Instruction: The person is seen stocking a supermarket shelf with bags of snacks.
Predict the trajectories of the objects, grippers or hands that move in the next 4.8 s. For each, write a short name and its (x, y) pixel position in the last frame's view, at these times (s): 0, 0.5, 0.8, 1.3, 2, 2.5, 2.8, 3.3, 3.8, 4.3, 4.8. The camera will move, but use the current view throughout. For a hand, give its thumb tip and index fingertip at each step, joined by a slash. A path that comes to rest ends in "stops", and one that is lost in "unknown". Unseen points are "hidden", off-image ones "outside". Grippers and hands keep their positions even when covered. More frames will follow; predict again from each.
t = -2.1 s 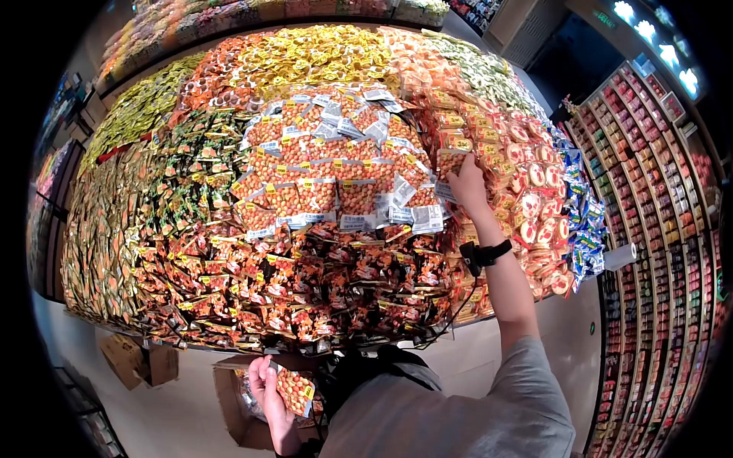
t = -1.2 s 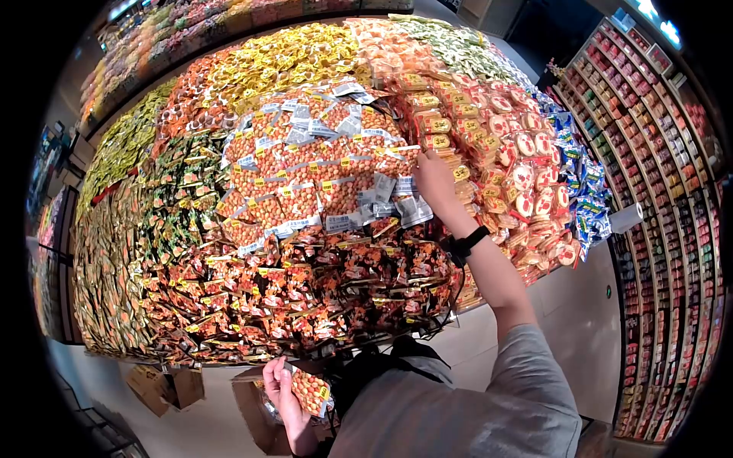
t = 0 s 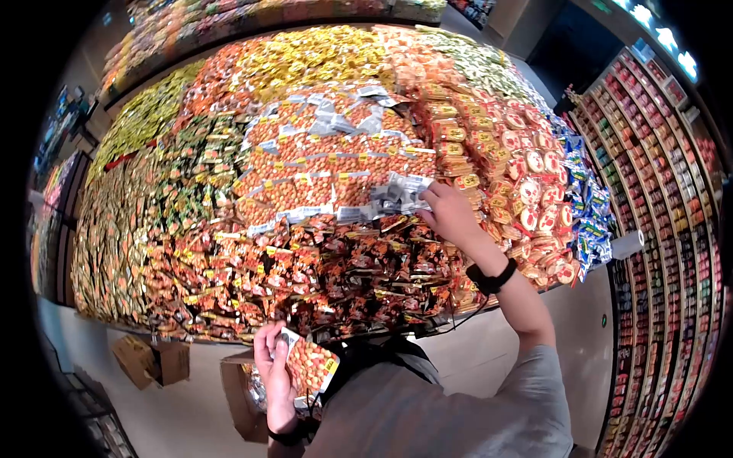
peanut snack bag: (309, 363) (330, 285) (338, 281) (340, 204) (425, 168) (427, 174) stops
left hand: (284, 330)/(272, 311) (299, 298)/(278, 268) (305, 297)/(304, 290) (319, 262)/(320, 254) (279, 308)/(275, 305) (287, 332)/(284, 326) (298, 377)/(294, 373) (346, 445)/(342, 444) (350, 454)/(347, 452) (360, 436)/(356, 433) (412, 357)/(406, 348)
right hand: (426, 209)/(426, 194) (332, 302)/(326, 282) (342, 285)/(340, 264) (362, 199)/(357, 202) (434, 150)/(442, 144) (493, 242)/(492, 222) (501, 372)/(493, 353) (483, 428)/(468, 419) (519, 329)/(509, 323) outside (423, 356)/(418, 346)

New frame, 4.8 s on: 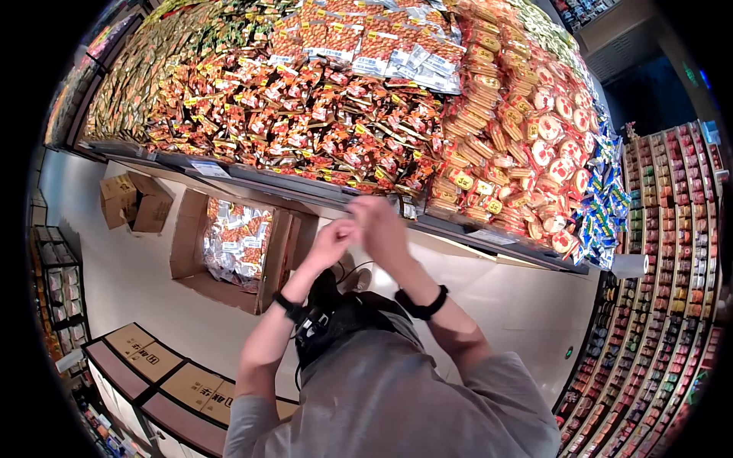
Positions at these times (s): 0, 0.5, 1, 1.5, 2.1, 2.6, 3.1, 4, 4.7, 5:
left hand: (367, 231)/(365, 220) (393, 202)/(397, 201) (391, 199)/(396, 197) (391, 210)/(396, 211) (338, 210)/(343, 215) (181, 216)/(184, 215) (243, 232)/(219, 221) (266, 246)/(253, 243) (260, 226)/(261, 219) (288, 238)/(288, 231)
right hand: (378, 221)/(375, 201) (408, 207)/(405, 193) (410, 195)/(409, 194) (414, 205)/(413, 198) (411, 262)/(410, 258) (383, 282)/(383, 277) (380, 304)/(385, 303) (344, 286)/(350, 285) (355, 297)/(361, 298) (351, 290)/(356, 290)

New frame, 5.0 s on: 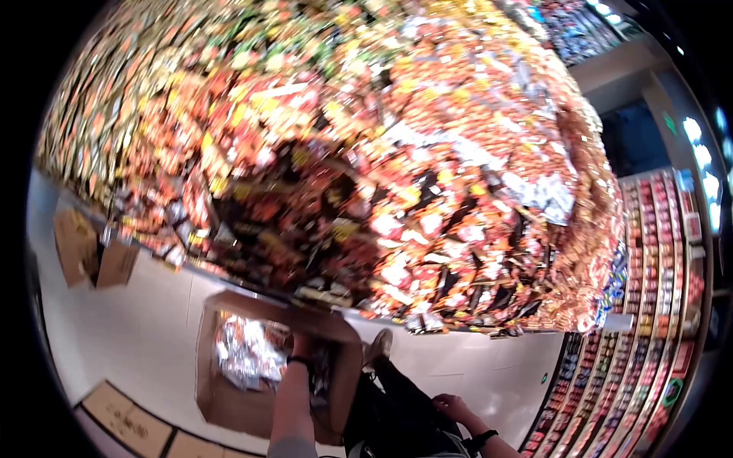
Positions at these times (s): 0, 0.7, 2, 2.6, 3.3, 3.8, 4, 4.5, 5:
peanut snack bag: hidden hidden outside (567, 402) (589, 127) (587, 175) (592, 186) (584, 170) (526, 174)
peanut snack bag: hidden hidden hidden hidden (457, 420) (500, 386) (509, 379) (509, 386) (496, 389)
bunch of peanut snack bags: hidden hidden outside outside (430, 417) (474, 385) (483, 378) (479, 386) (463, 386)
left hand: (318, 338)/(315, 328) (328, 342)/(319, 332) outside outside/(491, 449) (443, 420)/(399, 386) (489, 387)/(451, 356) (498, 380)/(463, 348) (494, 384)/(460, 351) (480, 385)/(445, 349)
right hand: (434, 402)/(434, 399) (434, 405)/(434, 401) (482, 436)/(469, 417) (575, 376)/(572, 363) (591, 113)/(593, 117) (586, 157)/(576, 148) (593, 164)/(580, 153) (586, 168)/(585, 172) (523, 192)/(524, 184)

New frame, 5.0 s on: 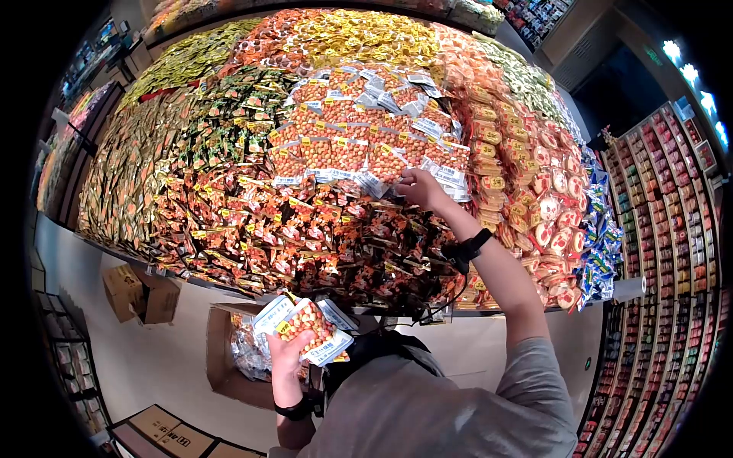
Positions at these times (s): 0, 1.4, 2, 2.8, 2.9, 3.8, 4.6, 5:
peanut snack bag: (312, 330) (298, 339) (338, 158) (282, 185) (282, 185) (282, 185) hidden hidden
peanut snack bag: hidden hidden (294, 348) (321, 346) (321, 343) (356, 380) (356, 190) (306, 149)
bunch of peanut snack bags: (304, 329) (286, 344) (287, 354) (316, 370) (317, 369) (286, 338) (268, 337) (262, 354)
left hand: (310, 328)/(294, 302) (292, 339)/(292, 321) (279, 339)/(274, 325) (312, 357)/(305, 333) (313, 356)/(304, 330) (267, 309)/(271, 299) (243, 315)/(250, 305) (232, 341)/(240, 333)
right hand: (393, 183)/(399, 175) (323, 295)/(330, 291) (352, 138)/(358, 132) (285, 331)/(288, 324) (282, 325)/(287, 321) (344, 387)/(333, 357) (348, 193)/(354, 169) (287, 144)/(284, 129)

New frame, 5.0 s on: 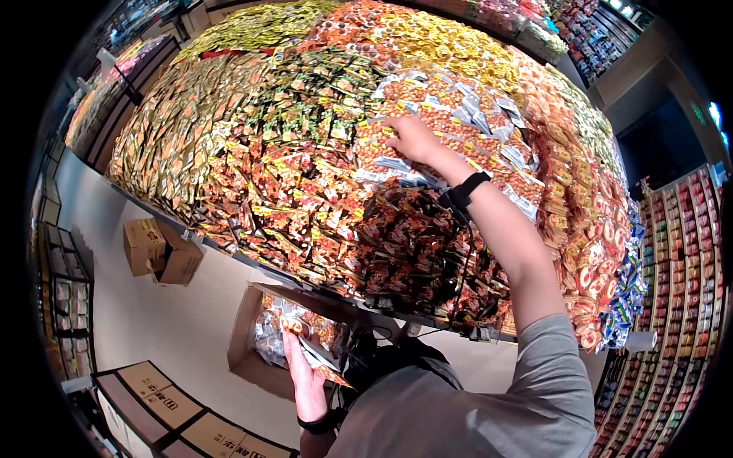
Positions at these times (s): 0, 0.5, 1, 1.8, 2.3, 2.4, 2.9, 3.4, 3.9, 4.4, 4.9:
peanut snack bag: hidden hidden (360, 310) (426, 280) (482, 299) (485, 296) (502, 332) (536, 261) (542, 160) (554, 166) (554, 166)
peanut snack bag: hidden hidden hidden hidden hidden hidden hidden (442, 374) (443, 375) (481, 328) (527, 260)
bunch of peanut snack bags: (313, 349) (319, 342) (342, 299) (364, 342) (440, 341) (435, 338) (437, 365) (439, 340) (428, 336) (441, 276) (422, 288)
left hand: (283, 331)/(290, 323) (296, 307)/(298, 294) (328, 279)/(331, 270) (365, 330)/(369, 297) (446, 343)/(443, 310) (439, 342)/(437, 310) (440, 376)/(452, 348) (441, 343)/(439, 311) (437, 332)/(417, 306) (433, 282)/(425, 268) (421, 296)/(416, 286)
right hand: (387, 141)/(385, 124) (389, 138)/(399, 127) (369, 320)/(379, 304) (441, 270)/(443, 269) (492, 290)/(491, 290) (497, 282)/(495, 286) (492, 329)/(481, 306) (544, 241)/(544, 227) (545, 171)/(555, 156) (479, 330)/(476, 311) (522, 277)/(513, 241)

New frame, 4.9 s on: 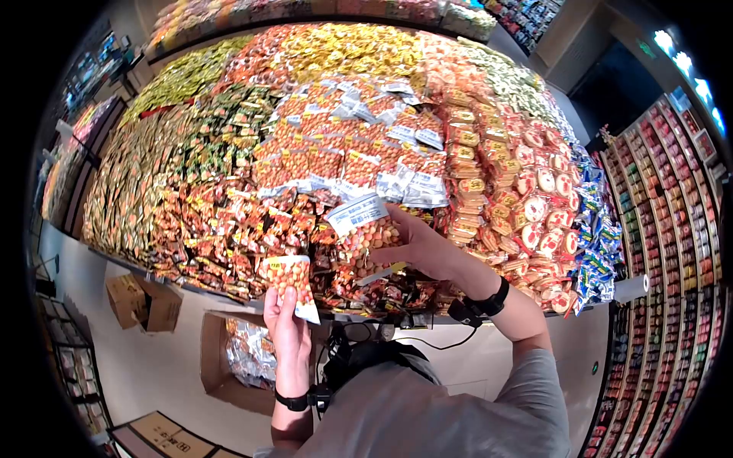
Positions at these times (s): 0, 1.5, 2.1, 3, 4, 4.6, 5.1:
peanut snack bag: (365, 234) (407, 124) (402, 125) (402, 125) (402, 125) hidden hidden
bunch of peanut snack bags: (290, 284) (322, 291) (345, 255) (421, 85) hidden hidden hidden
left hand: (289, 291)/(286, 283) (320, 290)/(310, 277) (330, 275)/(325, 265) (288, 295)/(288, 290) (294, 328)/(294, 324) (227, 379)/(228, 378) (301, 391)/(284, 386)
right hand: (372, 254)/(363, 219) (404, 117)/(411, 111) (357, 255)/(354, 239) (430, 80)/(426, 64) (510, 275)/(508, 254) (386, 431)/(366, 419) (335, 403)/(328, 397)

